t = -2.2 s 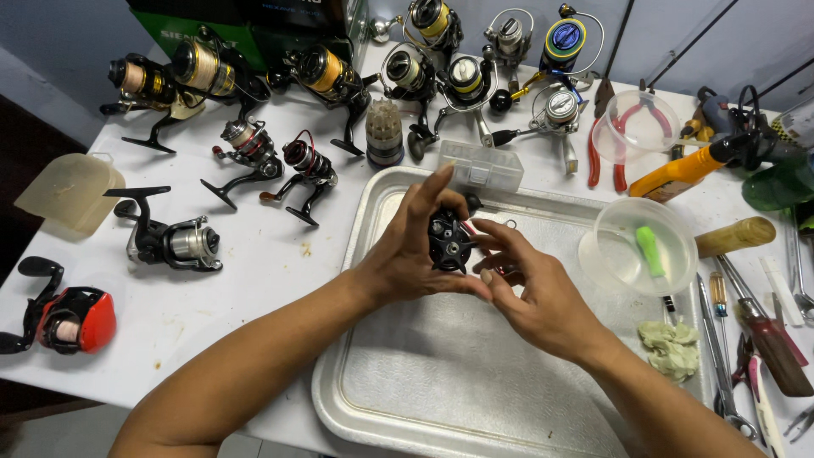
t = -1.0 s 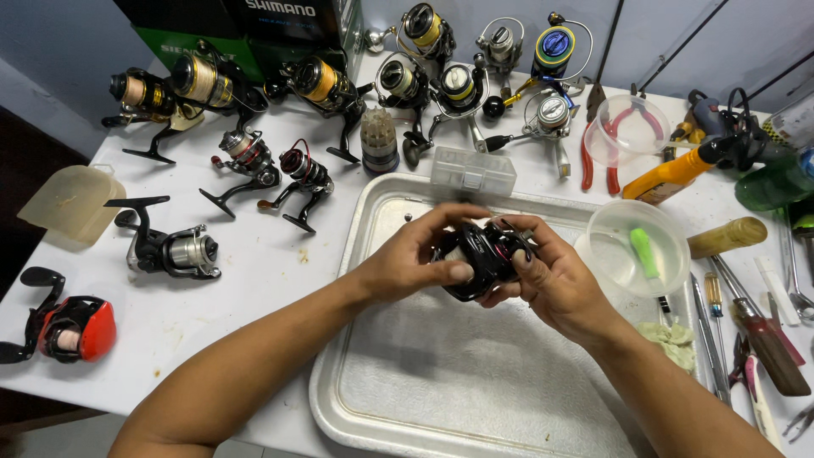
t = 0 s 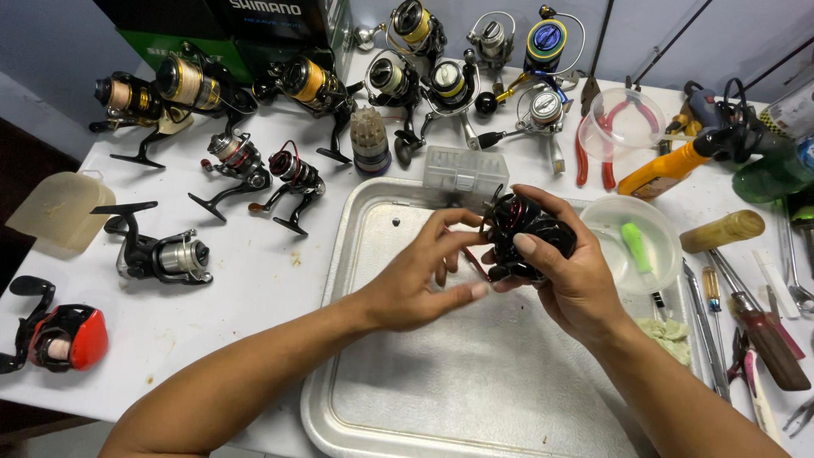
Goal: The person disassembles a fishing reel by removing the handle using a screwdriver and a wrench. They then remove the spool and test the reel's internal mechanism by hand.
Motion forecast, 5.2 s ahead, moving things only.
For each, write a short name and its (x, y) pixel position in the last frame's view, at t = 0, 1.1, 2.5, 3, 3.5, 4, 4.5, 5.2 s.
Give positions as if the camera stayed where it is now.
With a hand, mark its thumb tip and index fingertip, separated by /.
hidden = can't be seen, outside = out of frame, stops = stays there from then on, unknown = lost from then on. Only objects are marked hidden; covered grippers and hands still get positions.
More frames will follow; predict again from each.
black baitcasting reel: (529, 237) (502, 261) (506, 265) (508, 265) stops
black star drag wheel: (491, 216) (459, 239) (461, 251) (463, 250) stops
left hand: (484, 294)/(488, 237) (464, 252)/(468, 217) (442, 258)/(462, 242) (451, 256)/(469, 243) (458, 258)/(466, 234) (465, 264)/(469, 229) (458, 276)/(470, 220) (463, 261)/(476, 234)
right hand: (522, 237)/(521, 186) (497, 287)/(484, 210) (512, 270)/(486, 229) (512, 265)/(489, 229) (514, 264)/(491, 223) (512, 264)/(491, 226) (516, 258)/(496, 222) (514, 262)/(491, 226)

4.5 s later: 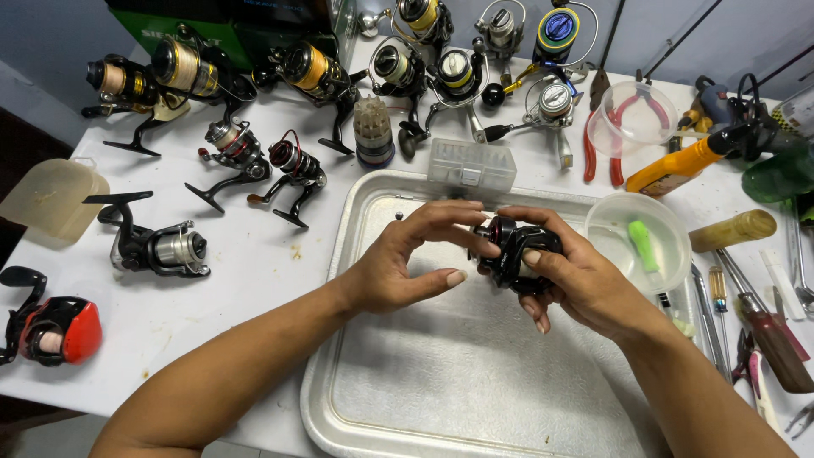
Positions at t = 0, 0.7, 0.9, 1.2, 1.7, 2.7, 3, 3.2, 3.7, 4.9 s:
left hand: (465, 275)/(479, 217) (469, 259)/(483, 232) (455, 254)/(481, 252) (465, 250)/(470, 223) (441, 255)/(469, 225) (470, 253)/(468, 244) (468, 261)/(470, 240) (465, 262)/(480, 235) (460, 247)/(469, 223) (407, 216)/(453, 186)

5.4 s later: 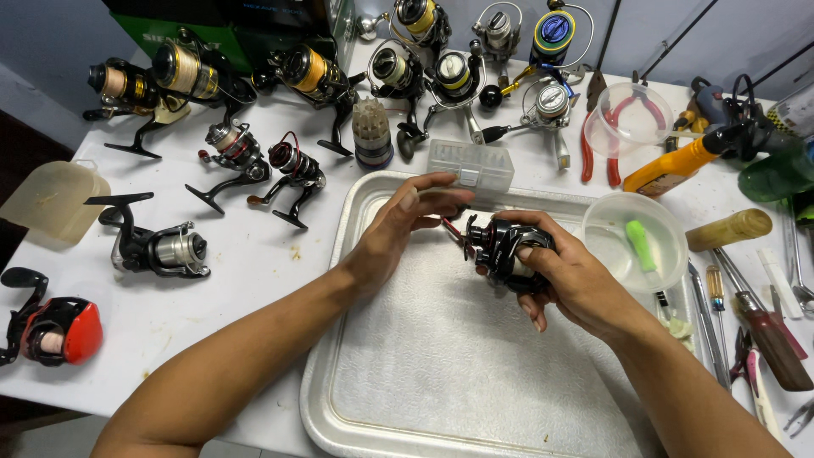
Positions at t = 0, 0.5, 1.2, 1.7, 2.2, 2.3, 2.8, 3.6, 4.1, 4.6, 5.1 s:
left hand: (412, 198)/(452, 182) (401, 192)/(449, 184) (406, 191)/(452, 185) (397, 191)/(450, 189) (400, 194)/(453, 187) (407, 190)/(450, 187) (410, 196)/(453, 183) (419, 194)/(452, 176) (399, 198)/(459, 171) (413, 204)/(459, 176) (419, 216)/(460, 180)

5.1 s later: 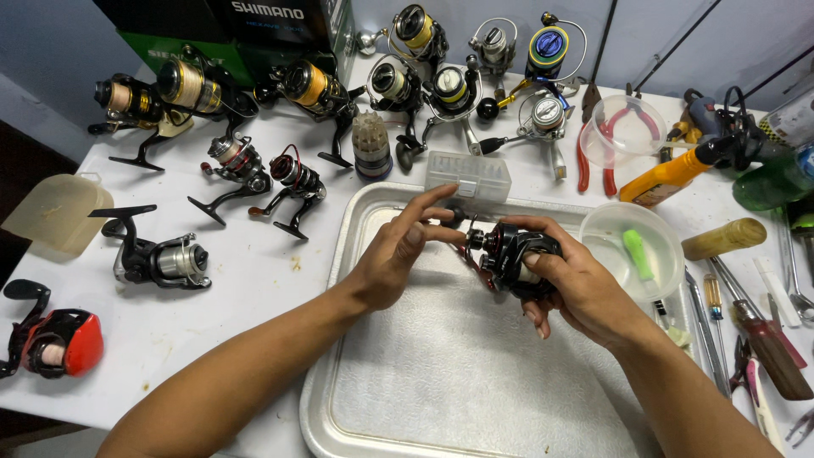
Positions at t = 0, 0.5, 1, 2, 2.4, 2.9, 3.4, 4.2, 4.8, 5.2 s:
black star drag wheel: (472, 238) (468, 242) (467, 241) (470, 237) (470, 235) (472, 232) (466, 239) (468, 237) (423, 247) (425, 256)
left hand: (417, 227)/(458, 191) (394, 225)/(452, 183) (408, 228)/(447, 175) (414, 230)/(456, 188) (418, 230)/(452, 184) (413, 228)/(450, 179) (454, 242)/(451, 186) (441, 240)/(459, 207) (457, 246)/(459, 210) (470, 266)/(472, 232)

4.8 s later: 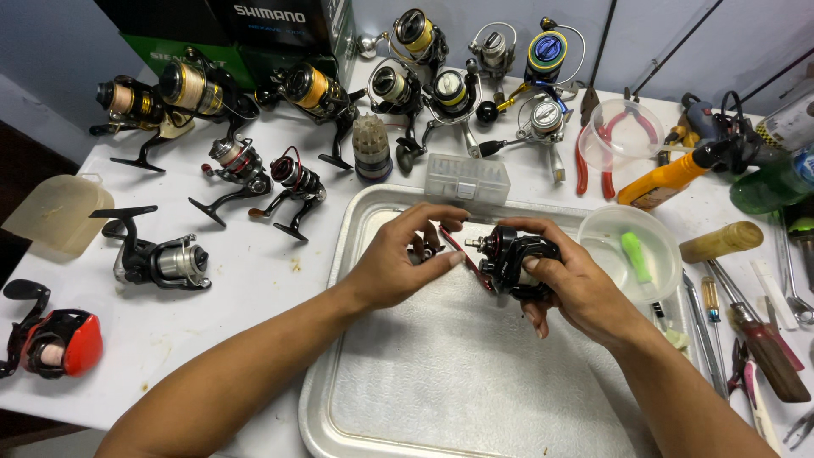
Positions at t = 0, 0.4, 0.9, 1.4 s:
left hand: (456, 248)/(458, 212) (468, 268)/(471, 234) (468, 265)/(466, 247) (466, 272)/(467, 253)
right hand: (528, 263)/(503, 220) (519, 273)/(493, 226) (516, 278)/(491, 229) (517, 279)/(487, 229)

